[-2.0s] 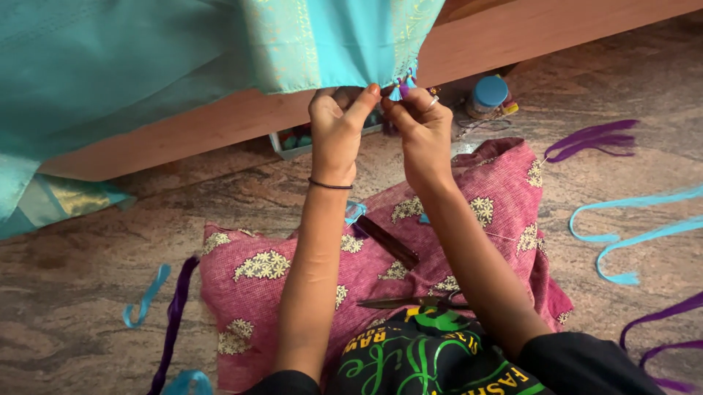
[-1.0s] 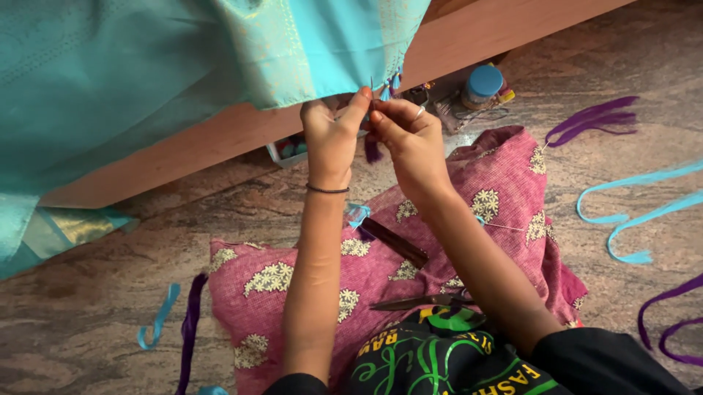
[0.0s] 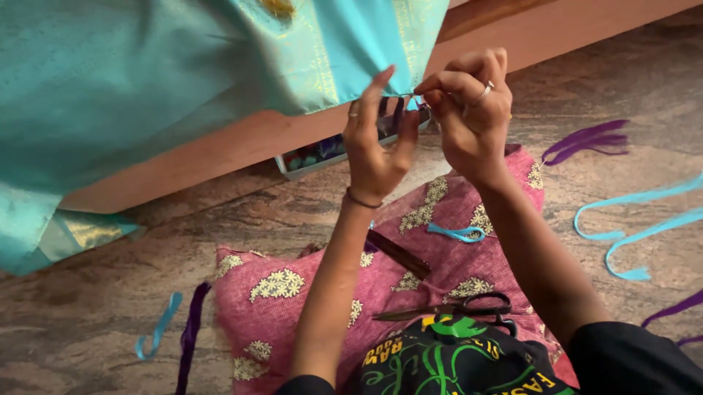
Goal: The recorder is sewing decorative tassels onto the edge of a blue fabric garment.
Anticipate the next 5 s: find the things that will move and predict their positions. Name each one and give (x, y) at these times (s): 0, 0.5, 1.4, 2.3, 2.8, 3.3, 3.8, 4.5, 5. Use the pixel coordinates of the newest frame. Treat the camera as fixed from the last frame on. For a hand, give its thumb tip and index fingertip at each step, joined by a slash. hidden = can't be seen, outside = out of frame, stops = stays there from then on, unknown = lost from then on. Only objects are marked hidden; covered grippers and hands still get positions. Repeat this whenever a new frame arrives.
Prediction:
turquoise silk garment with gold border: (225, 71) (231, 69) (238, 73) (235, 78) (237, 75) (229, 49) (231, 62) (224, 64) (223, 64)
short purple thread bundle: (393, 112) (399, 114) (390, 135) (395, 140) (363, 124) (397, 111) (399, 103) (402, 92) (399, 107)
sewing needle: (406, 94) hidden hidden hidden (395, 81) hidden hidden (402, 78) hidden
left hand: (412, 101)/(388, 68) (389, 104)/(359, 90) (378, 99)/(380, 107) (387, 98)/(390, 100) (387, 95)/(387, 100) (406, 113)/(387, 101) (402, 100)/(412, 105) (386, 95)/(396, 93) (381, 109)/(407, 93)
right hand: (426, 91)/(423, 88) (439, 84)/(437, 77) (393, 115)/(388, 106) (399, 118)/(398, 112) (408, 112)/(416, 101) (420, 97)/(428, 92) (418, 68)/(417, 62) (416, 49)/(412, 37) (437, 21)/(425, 10)

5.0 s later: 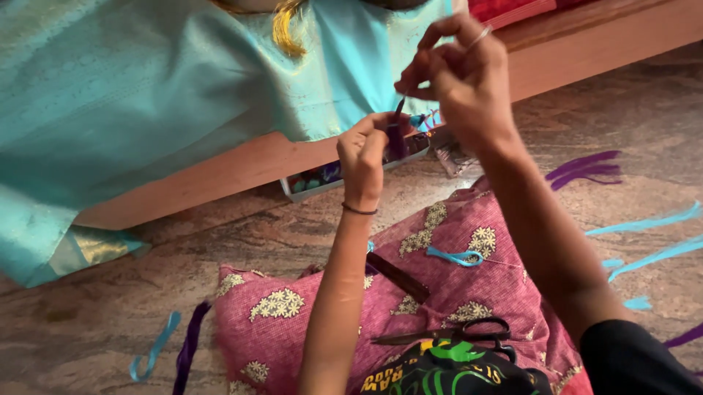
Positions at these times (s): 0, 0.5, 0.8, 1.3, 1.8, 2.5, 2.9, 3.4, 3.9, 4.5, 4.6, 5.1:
turquoise silk garment with gold border: (233, 86) (236, 91) (235, 87) (234, 86) (232, 94) (238, 102) (242, 114) (242, 121) (250, 100) stops
short purple thread bundle: (397, 129) (401, 95) (404, 117) (382, 140) (377, 139) (367, 150) (382, 129) (386, 121) (390, 113) (395, 119) stops
short light blue thread bundle: (455, 257) (455, 257) (455, 257) (455, 257) (455, 257) (455, 257) (455, 257) (455, 257) (462, 228) (382, 146) (403, 151) (401, 149)
left hand: (380, 131)/(404, 117) (392, 130)/(396, 121) (389, 131)/(375, 136) (377, 134)/(362, 141) (372, 140)/(361, 131) (384, 134)/(377, 128) (379, 120)/(386, 124) (397, 119)/(394, 114) (396, 115)/(392, 111) (400, 125)/(393, 123) stops
right hand: (433, 53)/(422, 44) (434, 2)/(425, 9) (467, 42)/(473, 31) (386, 228)/(379, 216) (376, 122)/(371, 126) (381, 115)/(374, 121) (386, 136)/(376, 137) (487, 231)/(474, 230) (486, 240)/(479, 240) (398, 124)/(394, 117) stops

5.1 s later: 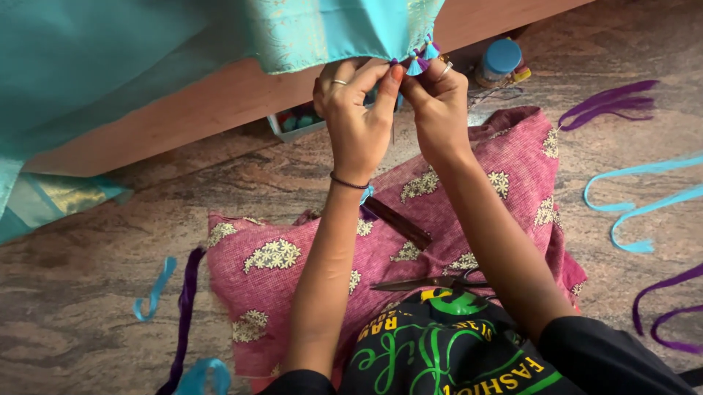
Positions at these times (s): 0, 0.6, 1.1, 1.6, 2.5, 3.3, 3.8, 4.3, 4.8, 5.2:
turquoise silk garment with gold border: (214, 44) (214, 49) (216, 49) (220, 45) (197, 31) (201, 22) (212, 36) (227, 40) (222, 33) (220, 43)
short purple thread bundle: (393, 63) (393, 63) (394, 62) hidden hidden hidden hidden hidden (392, 113) (393, 103)
short light blue thread bundle: (398, 102) (370, 100) (370, 101) (402, 102) (368, 103) (420, 36) (419, 23) (419, 67) (396, 120) (391, 117)
sewing needle: (393, 132) (395, 125) (393, 53) (405, 54) (433, 56) outside hidden hidden hidden hidden
left hand: (401, 71)/(397, 70) (398, 70)/(396, 71) (400, 69)/(396, 71) (402, 72)/(398, 73) (403, 79)/(401, 78) (418, 66)/(423, 55) (406, 86)/(415, 95) (401, 88)/(403, 94) (388, 96)/(400, 99) (388, 102)/(395, 94)
right hand: (400, 75)/(395, 62) (397, 75)/(389, 67) (398, 75)/(399, 62) (410, 60)/(400, 50) (427, 47)/(422, 45) outside unknown

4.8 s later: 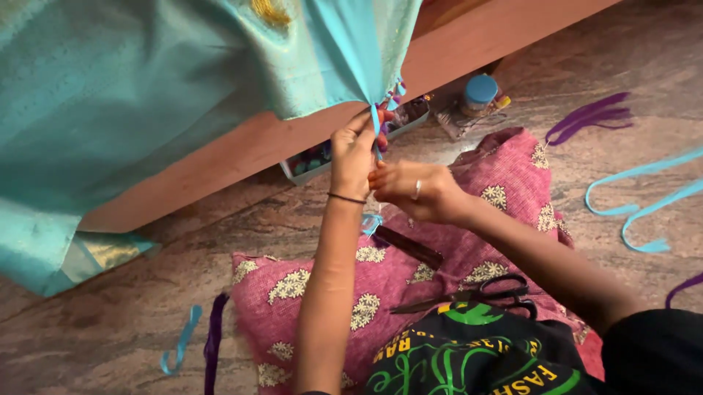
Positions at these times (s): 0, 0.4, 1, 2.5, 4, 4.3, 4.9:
turquoise silk garment with gold border: (225, 75) (223, 83) (219, 91) (222, 97) (227, 95) stops
short purple thread bundle: (383, 127) (383, 118) (383, 104) (397, 103) (401, 72) (397, 90) (392, 120)
short light blue thread bundle: (376, 126) (380, 120) (377, 105) (416, 81) (399, 68) (420, 82) (388, 133)
left hand: (378, 113)/(389, 115) (378, 118)/(384, 111) (368, 94)/(377, 106) (348, 90)/(403, 76) (395, 92)/(399, 84) (392, 94)/(397, 78) (379, 103)/(359, 111)
right hand: (390, 196)/(377, 193) (394, 94)/(382, 103) (378, 111)/(370, 111) (458, 67)/(453, 93) (432, 35)/(422, 47) (458, 72)/(448, 96) (396, 172)/(386, 183)

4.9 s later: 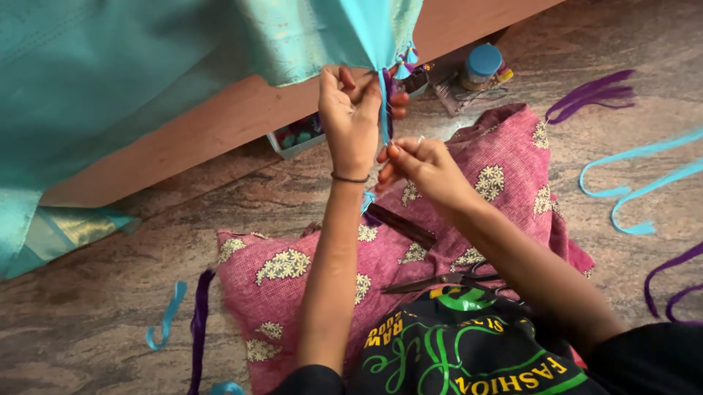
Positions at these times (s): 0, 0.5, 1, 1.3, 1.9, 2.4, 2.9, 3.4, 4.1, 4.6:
turquoise silk garment with gold border: (214, 55) (208, 49) (208, 50) (172, 76) (144, 74) (201, 46) (192, 40) (213, 44) (216, 37) (223, 37)
short purple thread bundle: (389, 93) (384, 79) (379, 66) (381, 61) (385, 51) (381, 59) (377, 66) (375, 73) (377, 81) (378, 84)
short light blue thread bundle: (384, 108) (376, 89) (376, 69) (366, 76) (374, 71) (372, 85) (369, 78) (366, 78) (367, 84) (374, 88)
brown comb: (402, 225) (402, 225) (402, 225) (402, 225) (405, 183) (421, 25) (411, 59) (418, 64) (429, 72) (485, 70)
left hand: (376, 74)/(354, 82) (371, 87)/(356, 87) (368, 56)/(379, 69) (368, 44)/(375, 56) (375, 31)/(388, 38) (368, 43)/(378, 43) (364, 45)/(374, 43) (363, 49)/(373, 48) (362, 51)/(372, 52) (376, 58)/(381, 58)
right hand: (392, 150)/(381, 161) (379, 64)/(370, 69) (375, 77)/(367, 77) (398, 115)/(395, 108) (428, 199)/(428, 183) (441, 50)/(417, 46) (437, 53)/(420, 55) (441, 70)/(416, 75) (439, 80)/(424, 77) (435, 61)/(419, 58)

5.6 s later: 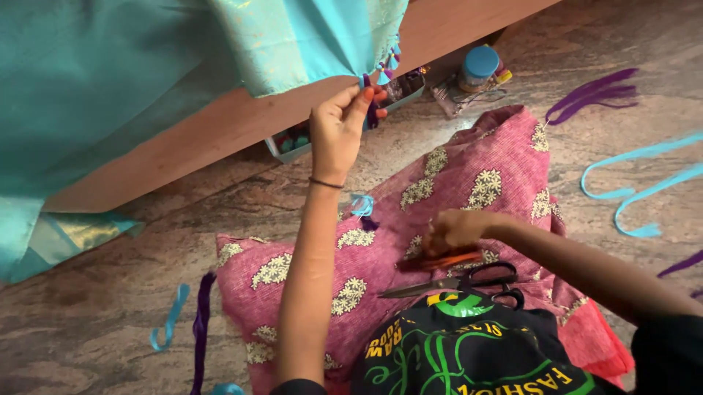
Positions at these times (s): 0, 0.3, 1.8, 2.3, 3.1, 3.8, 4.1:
turquoise silk garment with gold border: (209, 60) (204, 62) (168, 45) (172, 50) (181, 47) (183, 55) (200, 51)
short purple thread bundle: (371, 112) (371, 103) hidden (363, 85) (361, 82) (358, 78) hidden
short light blue thread bundle: (366, 83) (363, 86) (344, 114) (346, 119) (343, 115) stops
brown comb: (439, 261) (412, 244) stops
left hand: (369, 88)/(380, 89) (372, 98)/(377, 96) (364, 88)/(363, 87) (370, 87)/(372, 88) (361, 87)/(360, 86) (359, 83)/(362, 83) (359, 81)/(356, 89)
right hand: (438, 239)/(433, 243) (405, 138)/(387, 121) (370, 17)/(365, 4) outside (343, 41)/(341, 44) (364, 66)/(366, 53) (391, 194)/(399, 189)

